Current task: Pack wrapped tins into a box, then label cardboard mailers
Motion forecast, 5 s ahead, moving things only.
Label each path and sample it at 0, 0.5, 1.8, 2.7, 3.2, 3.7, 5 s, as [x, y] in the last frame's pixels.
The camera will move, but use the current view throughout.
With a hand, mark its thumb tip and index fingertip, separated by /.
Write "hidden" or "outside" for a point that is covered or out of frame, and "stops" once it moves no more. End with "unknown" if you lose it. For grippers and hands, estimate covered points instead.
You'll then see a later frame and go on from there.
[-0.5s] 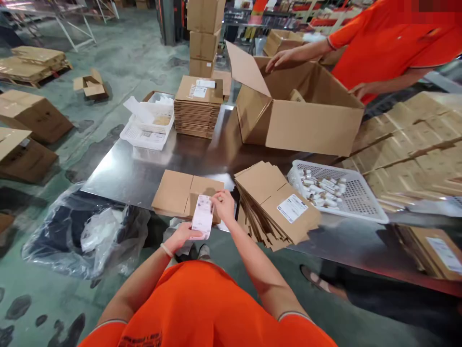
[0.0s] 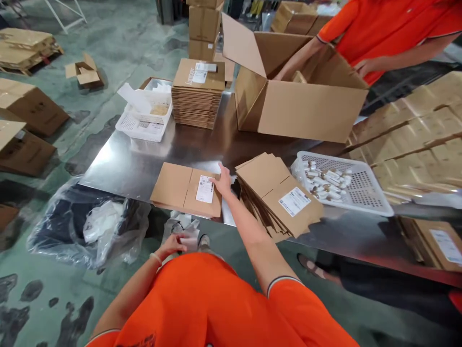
strip of white shipping labels: [192, 222] [184, 229] [177, 229] [199, 220] [191, 233] [186, 222] [180, 233]
flat cardboard mailer: hidden hidden [187, 189] [187, 189] [187, 189] [188, 188] [284, 193]
right hand: [212, 180]/[216, 167] [193, 187]/[201, 175] [182, 246]/[186, 243] [212, 194]/[212, 196] [196, 185]/[203, 170] [218, 196]/[218, 198] [183, 229]/[184, 223]

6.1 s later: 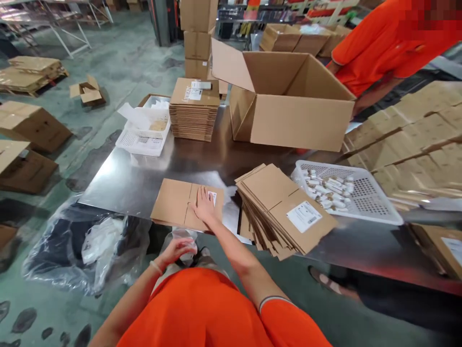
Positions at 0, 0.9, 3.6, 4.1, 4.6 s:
strip of white shipping labels: [186, 251] [195, 247] [192, 242] stops
flat cardboard mailer: [187, 204] [288, 203] [303, 217] hidden hidden
flat cardboard mailer: hidden [188, 206] [247, 185] [293, 207] [293, 207]
left hand: [191, 251]/[193, 243] [196, 252]/[200, 238] [192, 236]/[197, 228] [195, 225]/[193, 208] [200, 240]/[200, 228]
right hand: [196, 200]/[203, 186] [298, 221]/[309, 221] [276, 205]/[281, 202] [195, 245]/[198, 246] [198, 233]/[202, 230]

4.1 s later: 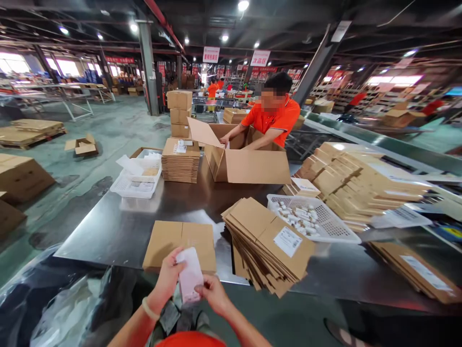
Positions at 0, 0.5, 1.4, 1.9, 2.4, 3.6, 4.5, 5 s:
strip of white shipping labels: [190, 275] [189, 279] hidden hidden [184, 285] [194, 270] [184, 298] [183, 289]
flat cardboard mailer: [180, 245] [180, 245] [180, 245] [179, 244] [224, 218] [274, 234] stops
left hand: [189, 260]/[185, 245] [195, 279]/[193, 266] unknown
right hand: [190, 285]/[193, 287] [192, 269]/[195, 267] [201, 232]/[206, 217] [214, 242]/[213, 244] [251, 233]/[256, 227] [197, 262]/[197, 264] [187, 239]/[192, 223] [208, 247]/[208, 248]

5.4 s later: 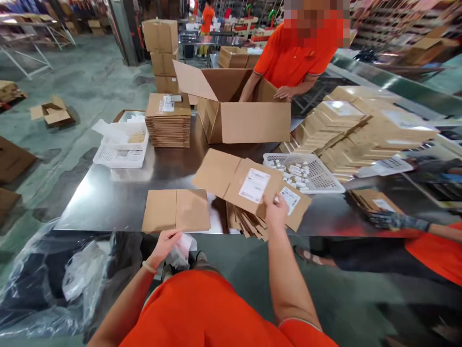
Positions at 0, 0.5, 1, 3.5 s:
strip of white shipping labels: [183, 247] [186, 228] [191, 236] [194, 233]
flat cardboard mailer: [239, 181] [263, 193] [263, 193] hidden
left hand: [184, 237]/[185, 230] [181, 210]/[177, 203] [195, 231]/[192, 222] [194, 234]/[193, 220]
right hand: [262, 195]/[267, 191] [191, 234]/[195, 234] [193, 227]/[192, 226] unknown

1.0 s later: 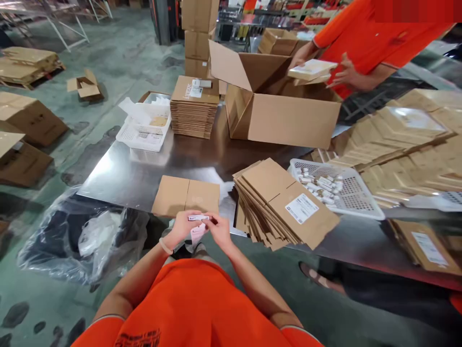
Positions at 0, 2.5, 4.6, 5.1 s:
strip of white shipping labels: [198, 227] [202, 225] hidden [188, 231]

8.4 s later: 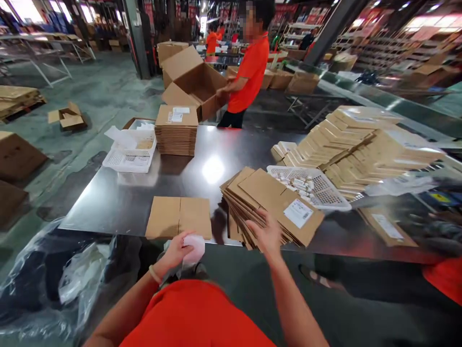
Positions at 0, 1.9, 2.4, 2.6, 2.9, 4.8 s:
strip of white shipping labels: [193, 249] hidden [184, 249] [187, 250] [193, 244] [183, 261]
flat cardboard mailer: [179, 218] [179, 218] [179, 216] [195, 206] [273, 189] [275, 195]
right hand: [246, 224]/[253, 218] [186, 213]/[190, 199] [203, 216]/[205, 215] [225, 206]/[228, 205] [296, 206]/[307, 206] [187, 212]/[192, 198]

